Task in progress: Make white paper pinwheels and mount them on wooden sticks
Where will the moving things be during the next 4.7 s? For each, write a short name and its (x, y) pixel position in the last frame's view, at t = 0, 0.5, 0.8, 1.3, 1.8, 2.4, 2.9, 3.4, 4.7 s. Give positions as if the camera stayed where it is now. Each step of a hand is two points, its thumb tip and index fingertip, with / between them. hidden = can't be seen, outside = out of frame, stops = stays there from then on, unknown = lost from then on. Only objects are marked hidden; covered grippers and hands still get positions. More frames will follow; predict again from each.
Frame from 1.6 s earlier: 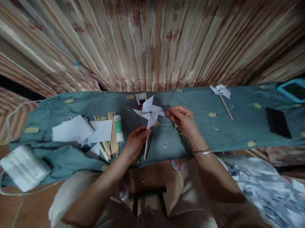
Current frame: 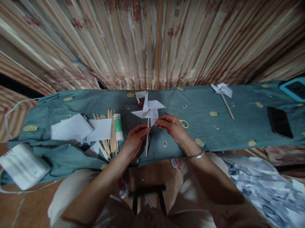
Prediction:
right hand: (155, 121)/(157, 122) (153, 123)/(154, 125) (170, 111)/(171, 118) (164, 113)/(166, 115) (159, 118)/(160, 120) (152, 124)/(157, 126) (153, 125)/(155, 126) (168, 111)/(169, 113) (152, 126)/(155, 128)

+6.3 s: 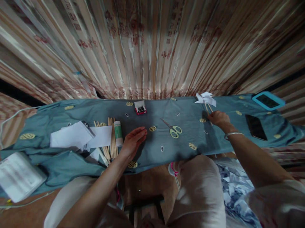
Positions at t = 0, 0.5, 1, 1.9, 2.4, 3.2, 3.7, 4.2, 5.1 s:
square sheet of white paper: (100, 136) (100, 136) (100, 136) (100, 136) (100, 136) (101, 137) (101, 134) (102, 132) (148, 142)
left hand: (147, 132)/(144, 129) (146, 132)/(143, 129) (146, 133)/(144, 130) (146, 156)/(148, 156) outside (107, 147)/(107, 140) (107, 144)/(110, 143) (77, 137)/(81, 137) (142, 147)/(138, 149)
right hand: (207, 116)/(209, 117) (208, 116)/(213, 115) (208, 115)/(215, 114) (142, 115)/(141, 110) (143, 119)/(146, 109) (143, 119)/(146, 109) (143, 119)/(146, 109) (145, 115)/(147, 108) (160, 154)/(151, 146)

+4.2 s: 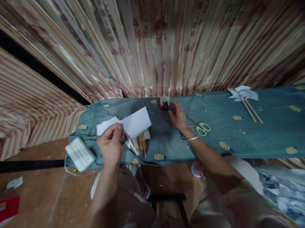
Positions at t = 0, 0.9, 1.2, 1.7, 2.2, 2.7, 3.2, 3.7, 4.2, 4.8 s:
square sheet of white paper: (136, 123) (174, 136) (175, 138) (171, 139) (169, 139) (167, 138) (167, 136) (168, 136) (171, 137) (171, 137)
left hand: (122, 124)/(123, 126) (169, 140)/(165, 142) (169, 143)/(165, 149) (169, 149)/(171, 147) (167, 145)/(166, 140) (172, 158)/(175, 144) stops
right hand: (169, 111)/(171, 103) (187, 148)/(178, 139) (189, 148)/(183, 149) (179, 145)/(176, 147) (173, 135)/(171, 136) (172, 134)/(170, 135) (173, 133)/(170, 134) (173, 134)/(170, 133) (183, 139)/(182, 136) (185, 141)/(181, 138)

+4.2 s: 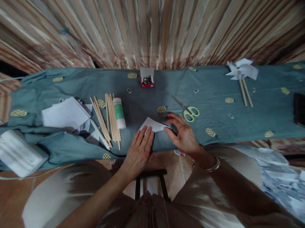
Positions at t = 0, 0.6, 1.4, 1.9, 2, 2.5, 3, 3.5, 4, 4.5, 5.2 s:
square sheet of white paper: (152, 125) (152, 125) (152, 126) (152, 125) (151, 125) (151, 126) (150, 129) (150, 128) (155, 117) (151, 124) (155, 126)
left hand: (152, 149)/(154, 133) (152, 149)/(154, 132) (152, 150)/(154, 133) (153, 151)/(154, 134) (153, 151)/(154, 133) (147, 150)/(150, 133) (137, 152)/(141, 137) (137, 151)/(141, 137) (145, 142)/(136, 124) (143, 119)/(148, 118) (153, 124)/(152, 117)
right hand: (166, 128)/(165, 125) (167, 130)/(163, 127) (166, 134)/(161, 127) (164, 136)/(158, 130) (161, 138)/(155, 132) (164, 140)/(155, 134) (173, 135)/(166, 130) (156, 130)/(153, 125) (163, 124)/(167, 122) (157, 133)/(156, 131) (157, 126)/(154, 127)

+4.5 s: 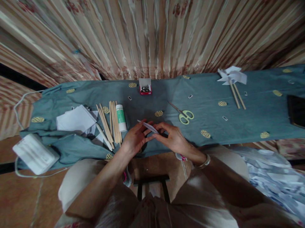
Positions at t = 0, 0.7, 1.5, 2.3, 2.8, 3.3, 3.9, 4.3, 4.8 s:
square sheet of white paper: (149, 127) (153, 129) (159, 131) (156, 133) (154, 132) (153, 130) stops
left hand: (142, 123)/(146, 121) (150, 126)/(149, 121) (157, 146)/(162, 142) (151, 146)/(156, 143) (148, 139)/(151, 133) (152, 150)/(161, 139) (156, 152)/(161, 139) stops
right hand: (154, 135)/(153, 133) (154, 128)/(152, 130) (167, 128)/(161, 127) (167, 142)/(159, 138) (163, 133)/(160, 135) (161, 130)/(159, 129) (159, 128)/(159, 124) (160, 129)/(159, 124) (158, 131)/(159, 123)

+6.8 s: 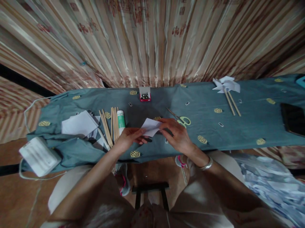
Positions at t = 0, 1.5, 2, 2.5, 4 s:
square sheet of white paper: (151, 127) (142, 116) (132, 108) (139, 112) (139, 112)
green-handled scissors: (180, 118) (174, 121) (162, 129) (155, 136) (154, 136)
left hand: (148, 130)/(148, 134) (135, 118)/(135, 122) (128, 112)/(127, 118) (133, 115)/(132, 120) (133, 114)/(131, 119)
right hand: (161, 129)/(158, 131) (177, 124)/(177, 119) (160, 129)/(155, 128) (151, 142)/(149, 138) (151, 144)/(149, 139)

